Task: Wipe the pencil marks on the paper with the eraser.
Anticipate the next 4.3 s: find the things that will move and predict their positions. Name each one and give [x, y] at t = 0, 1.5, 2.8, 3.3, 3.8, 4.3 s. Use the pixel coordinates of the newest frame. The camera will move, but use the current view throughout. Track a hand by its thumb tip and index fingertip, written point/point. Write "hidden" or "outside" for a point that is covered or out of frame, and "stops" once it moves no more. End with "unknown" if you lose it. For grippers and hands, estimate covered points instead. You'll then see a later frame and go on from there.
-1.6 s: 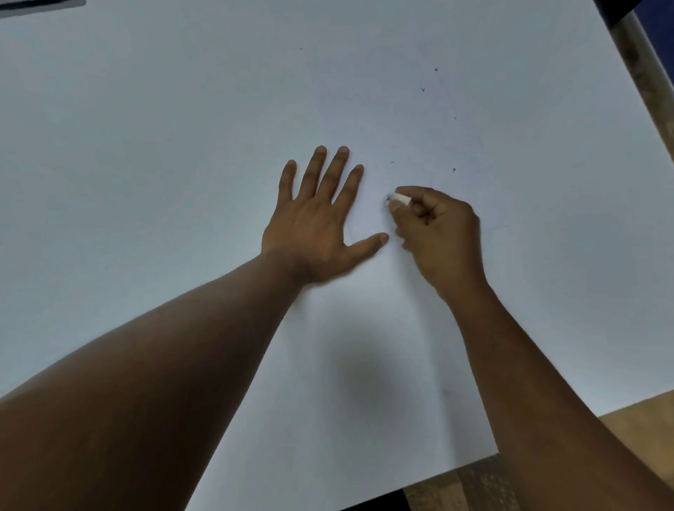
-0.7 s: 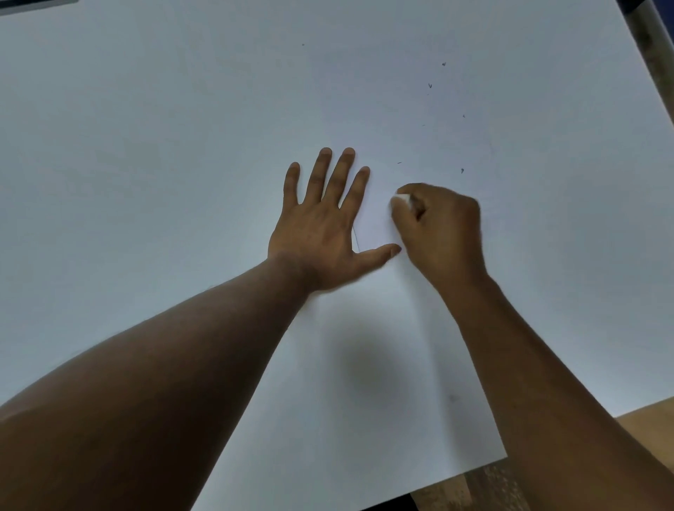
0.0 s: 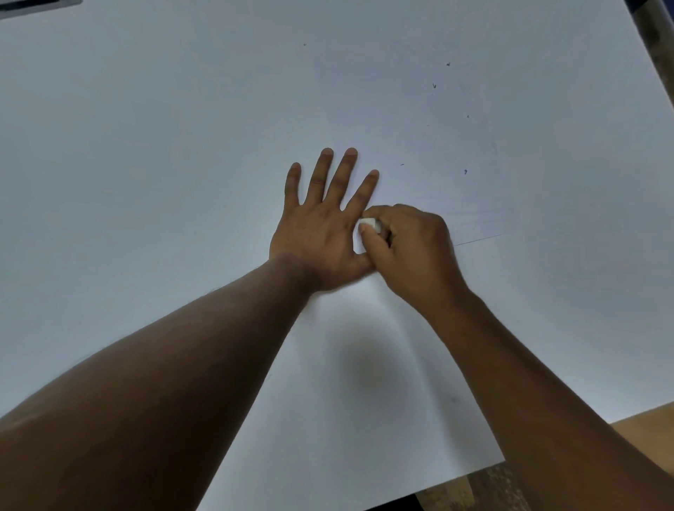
small white eraser: [370, 224] [462, 195] [461, 202] [468, 200] [470, 202] [437, 211]
right hand: [367, 217]/[365, 223] [455, 188]/[457, 193] [457, 196]/[462, 203] [464, 198]/[470, 204] [469, 201]/[472, 207] [434, 210]/[438, 210]

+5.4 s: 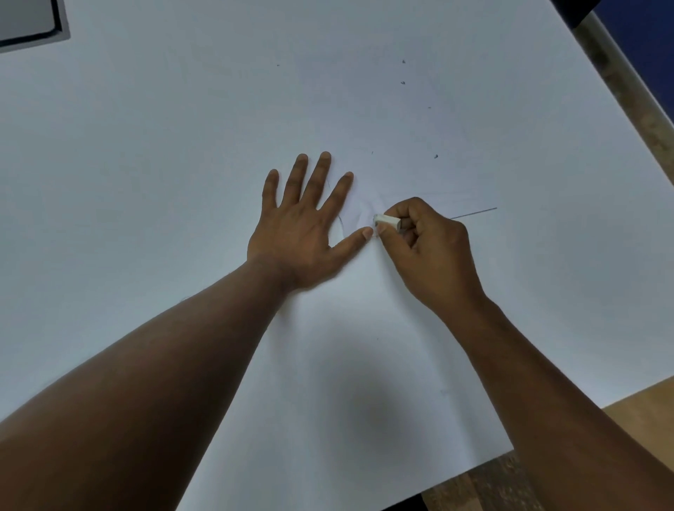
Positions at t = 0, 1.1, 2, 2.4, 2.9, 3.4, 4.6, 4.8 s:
small white eraser: [388, 222] [419, 209] [415, 215] [498, 199] [398, 215] [438, 200] [365, 239] [395, 228]
left hand: [365, 225]/[345, 170] [368, 237]/[357, 178] [369, 237]/[357, 178] [370, 238]/[356, 180] [370, 239]/[357, 179] [370, 239]/[356, 180] [371, 249]/[357, 178] [374, 247]/[357, 178]
right hand: [383, 222]/[390, 223] [410, 205]/[414, 209] [408, 211]/[413, 220] [495, 199]/[492, 207] [394, 207]/[400, 210] [433, 199]/[431, 195] [363, 238]/[355, 236] [394, 226]/[387, 228]

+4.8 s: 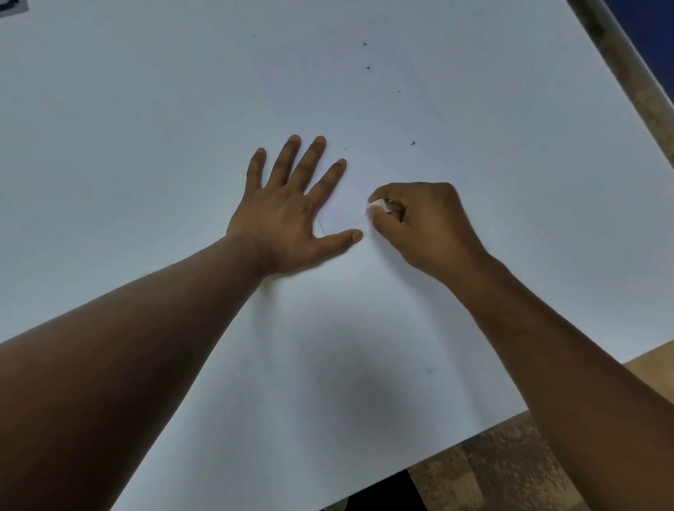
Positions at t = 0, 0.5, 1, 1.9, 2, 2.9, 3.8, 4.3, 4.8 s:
small white eraser: [379, 205] [356, 214] [471, 181] [463, 165] [459, 151] [448, 121] [449, 118] [450, 120] [451, 124]
left hand: [357, 225]/[339, 154] [356, 225]/[343, 153] [355, 226]/[343, 159] [354, 223]/[342, 158] [353, 220]/[341, 156] [331, 130]/[330, 116] [439, 95]/[452, 120] [418, 102]/[430, 98] [436, 113]/[439, 118]
right hand: [378, 204]/[371, 206] [355, 210]/[347, 206] [470, 180]/[464, 183] [461, 164]/[455, 161] [459, 153]/[451, 150] [466, 119]/[439, 126] [467, 113]/[447, 145] [470, 114]/[444, 129] [460, 120]/[444, 129]

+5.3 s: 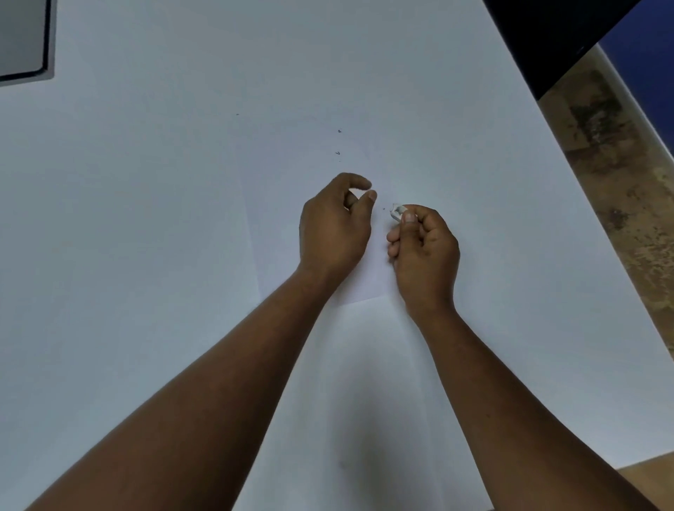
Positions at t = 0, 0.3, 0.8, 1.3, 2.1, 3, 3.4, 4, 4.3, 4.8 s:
small white eraser: [399, 213] [406, 210] [394, 208] [285, 233] [323, 182] [273, 214] [260, 182] [253, 182] [228, 141] [254, 182]
left hand: [367, 192]/[368, 191] [312, 212]/[326, 197] [269, 238]/[258, 206] [261, 244]/[258, 206] [270, 245]/[250, 202] stops
right hand: [411, 214]/[396, 212] [418, 214]/[404, 210] [399, 215]/[397, 199] [287, 230]/[282, 226] [322, 183]/[319, 179] [278, 214]/[269, 211] [263, 181]/[254, 181] [256, 182]/[247, 183] [232, 139]/[230, 147] [251, 184]/[252, 185]

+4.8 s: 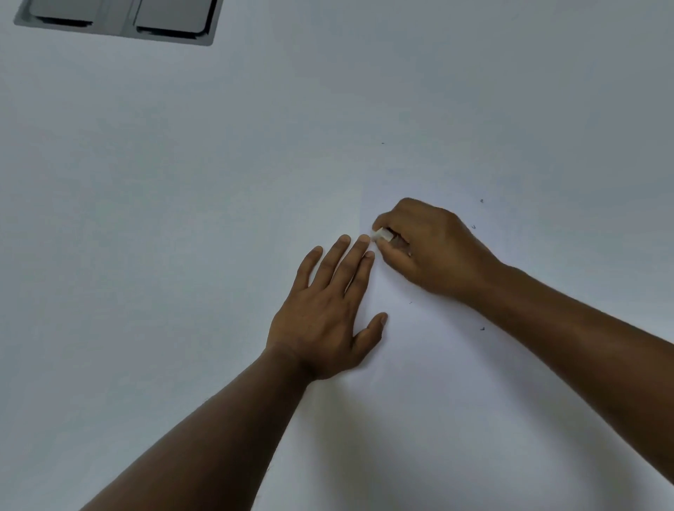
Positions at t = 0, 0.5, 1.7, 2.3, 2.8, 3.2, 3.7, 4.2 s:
small white eraser: [382, 235] [397, 249] [428, 227] [415, 221] [387, 331] [389, 292] [394, 390] [373, 352]
left hand: [378, 308]/[364, 249] [385, 312]/[363, 249] [389, 319]/[366, 249] [376, 304]/[368, 249] [359, 298]/[365, 252] stops
right hand: [380, 237]/[378, 235] [399, 251]/[390, 240] [428, 228]/[421, 222] [413, 222]/[411, 213] [412, 338]/[393, 324] [395, 299]/[392, 283] [431, 403]/[402, 383] [398, 365]/[379, 350]

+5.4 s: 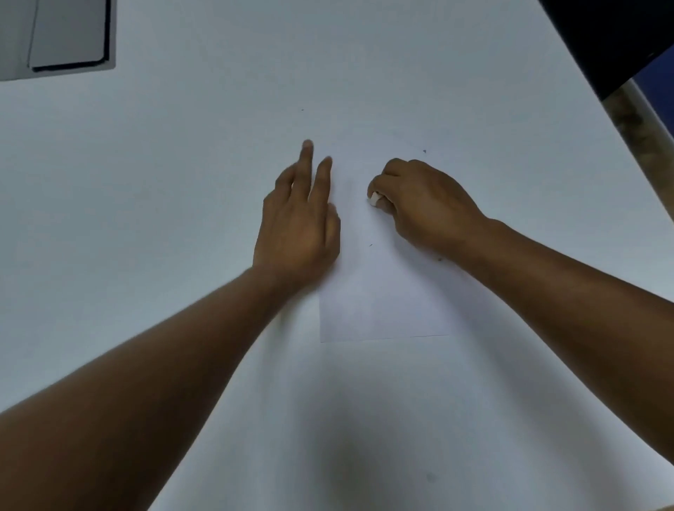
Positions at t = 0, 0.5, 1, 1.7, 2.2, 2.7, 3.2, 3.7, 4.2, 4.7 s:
small white eraser: [376, 199] [350, 182] [385, 232] [393, 260] [362, 174] [387, 209] [378, 216] [362, 175] [408, 289] [345, 187]
left hand: [326, 207]/[320, 164] [329, 163]/[333, 136] [326, 163]/[332, 134] [326, 161]/[332, 133] [337, 164]/[331, 136] [333, 164]/[330, 134] [334, 165]/[333, 133] [333, 164]/[332, 134] [331, 163]/[332, 132] [327, 164]/[326, 131]
right hand: [397, 198]/[373, 194] [364, 177]/[350, 178] [413, 235]/[387, 239] [414, 263]/[394, 263] [379, 171]/[365, 167] [403, 215]/[390, 213] [404, 226]/[386, 219] [369, 173]/[362, 174] [429, 299]/[408, 296] [356, 188]/[353, 194]

